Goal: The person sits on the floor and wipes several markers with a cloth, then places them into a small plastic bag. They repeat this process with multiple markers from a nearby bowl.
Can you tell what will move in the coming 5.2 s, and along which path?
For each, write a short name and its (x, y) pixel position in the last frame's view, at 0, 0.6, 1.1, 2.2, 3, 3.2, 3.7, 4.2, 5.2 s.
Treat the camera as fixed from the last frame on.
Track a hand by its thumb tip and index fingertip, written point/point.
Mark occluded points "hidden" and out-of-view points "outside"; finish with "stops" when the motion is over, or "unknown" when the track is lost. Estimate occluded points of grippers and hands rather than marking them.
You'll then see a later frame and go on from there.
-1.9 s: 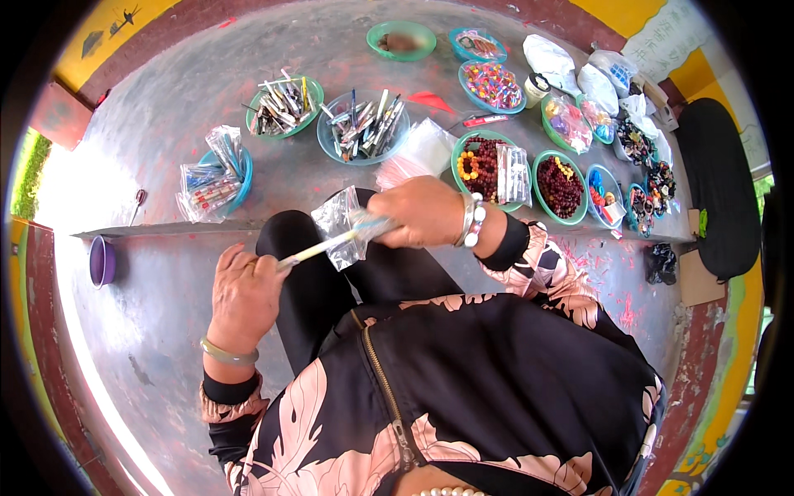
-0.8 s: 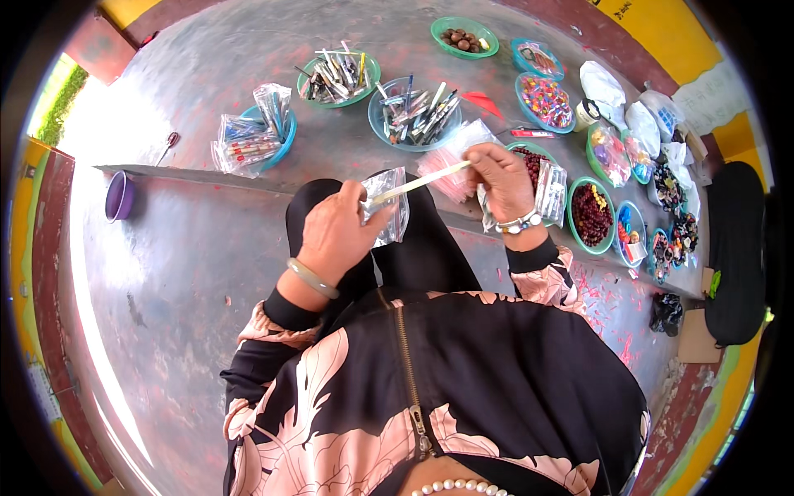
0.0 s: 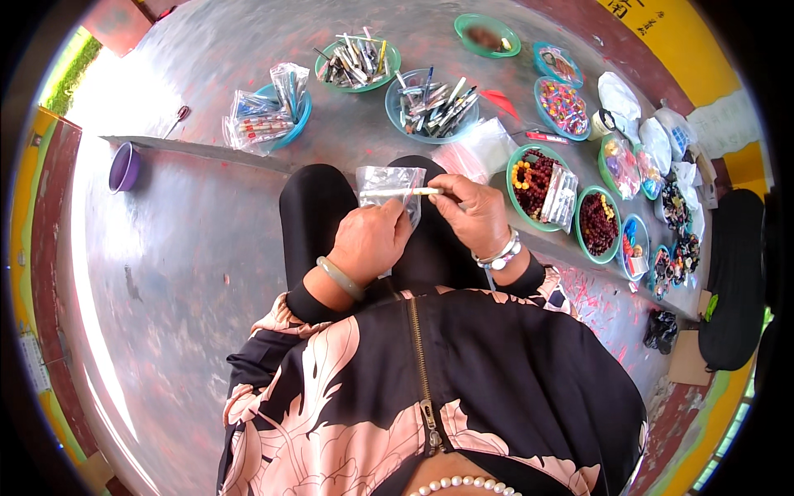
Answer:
white cloth with blue stripes: hidden hidden (473, 252) (458, 260) (454, 254) (455, 258) (588, 320) (608, 320) (522, 163)
small clear plastic bag: (388, 198) (391, 216) (380, 221) (376, 212) stops
left hand: (401, 218)/(393, 220) (393, 231)/(391, 228) (375, 231)/(373, 230) (365, 236)/(367, 231) (343, 226)/(345, 226) (344, 227)/(345, 225) (343, 226)/(349, 227) (346, 230)/(351, 233) (486, 165)/(485, 168)
right hand: (434, 198)/(436, 183) (413, 202)/(410, 189) (482, 167)/(480, 165) (459, 258)/(467, 256) (459, 253)/(462, 251) (461, 252)/(464, 253) (618, 321)/(615, 316) (640, 330)/(638, 327) (591, 139)/(558, 112)

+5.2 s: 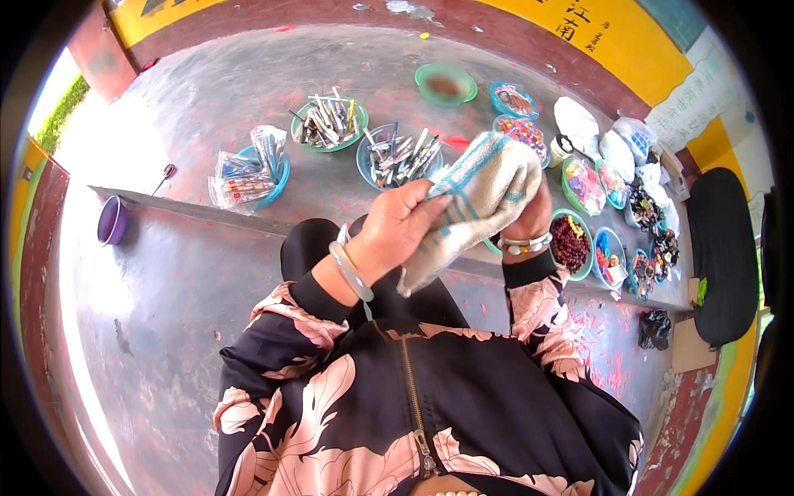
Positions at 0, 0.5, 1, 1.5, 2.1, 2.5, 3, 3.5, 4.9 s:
white cloth with blue stripes: (478, 198) (499, 211) (425, 233) (422, 238) (430, 229) (437, 188) (423, 215) (475, 192) (409, 262)
dark blue marker: (393, 141) (393, 141) (393, 141) (393, 141) (411, 124) (435, 162) (436, 195) (410, 237) (381, 240)
left hand: (446, 205)/(446, 208) (402, 143)/(396, 148) (380, 154)/(375, 160) (398, 157)/(388, 160) (394, 136)/(398, 147) (399, 183)/(408, 199) (403, 243)/(400, 261) (382, 272)/(379, 291) (347, 258)/(346, 275)
right hand: (538, 166)/(505, 148) (507, 185)/(489, 168) (401, 246)/(402, 221) (410, 239)/(407, 229) (415, 229)/(412, 217) (421, 193)/(407, 193) (408, 227)/(418, 204) (484, 174)/(479, 164) (413, 233)/(409, 221)

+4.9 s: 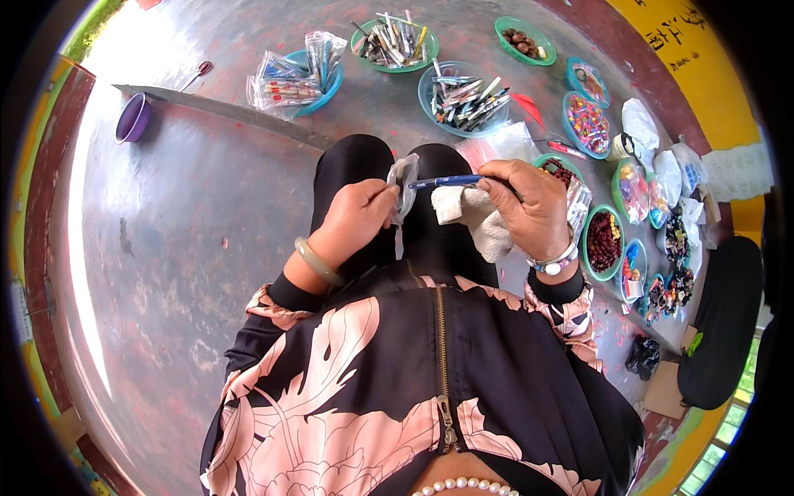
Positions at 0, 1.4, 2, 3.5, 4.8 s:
white cloth with blue stripes: (474, 216) (441, 239) (469, 183) (463, 216) (446, 242)
small clear plastic bag: (402, 188) (398, 193) (394, 190) (399, 214) (405, 192)
dark blue marker: (447, 182) (396, 195) (394, 191) hidden hidden
left hand: (394, 190)/(387, 209) (385, 197)/(384, 220) (382, 200)/(380, 220) (381, 211)/(375, 222) (391, 197)/(392, 215)
right hand: (486, 184)/(486, 171) (423, 220)/(414, 203) (401, 217)/(410, 212) (413, 214)/(400, 203) (418, 210)/(410, 197)

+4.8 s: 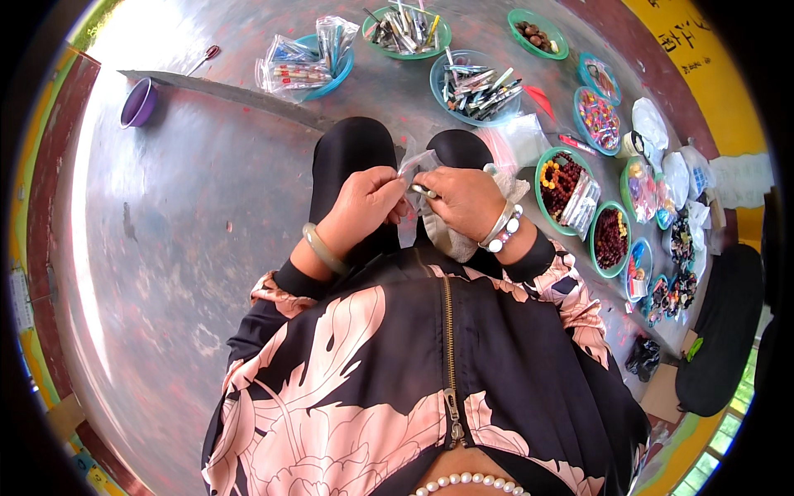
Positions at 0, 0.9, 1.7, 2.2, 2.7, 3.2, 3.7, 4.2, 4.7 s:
white cloth with blue stripes: (457, 228) (505, 194) (481, 163) (476, 160) (476, 158) (479, 161) (481, 162) (481, 160) (500, 157)
translucent blue bowl of markers: (476, 88) (476, 88) (476, 88) (473, 92) (451, 98) (407, 113) (412, 107) stops
left hand: (403, 180)/(403, 198) (378, 157)/(377, 180) (408, 106)/(402, 113) (429, 98)/(426, 108) (407, 108)/(402, 116) (356, 146)/(354, 144) (376, 105)/(373, 107) (377, 118)/(375, 118) (389, 85)/(398, 89)
right hand: (430, 195)/(422, 182) (525, 133)/(509, 124) (492, 153)/(490, 143) (483, 158)/(484, 147) (486, 153)/(484, 147) (490, 149)/(489, 140) (489, 150)/(488, 142) (487, 149)/(487, 143) (505, 136)/(503, 124)

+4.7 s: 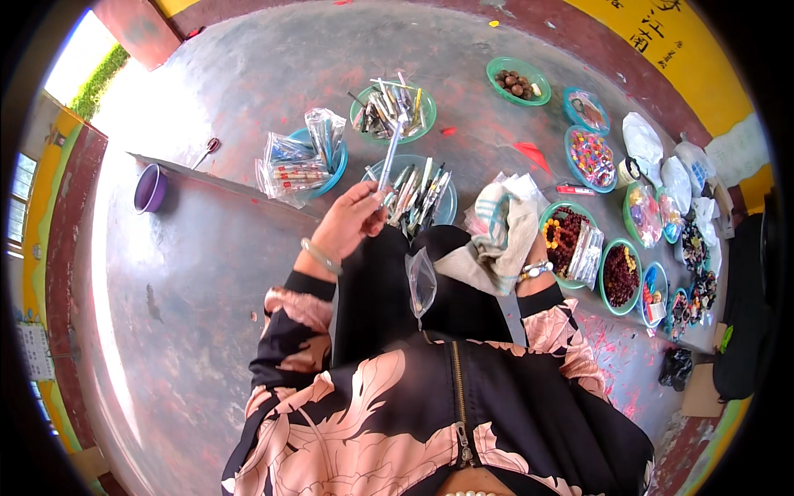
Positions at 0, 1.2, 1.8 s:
white cloth with blue stripes: (496, 238) (528, 240) (508, 329)
white and blue marker: (390, 156) (490, 287) (481, 305)
left hand: (379, 194)/(389, 195) (462, 320)/(453, 334) (441, 329)/(430, 330)
right hand: (498, 217)/(496, 203) (574, 198)/(560, 197) (520, 288)/(509, 271)

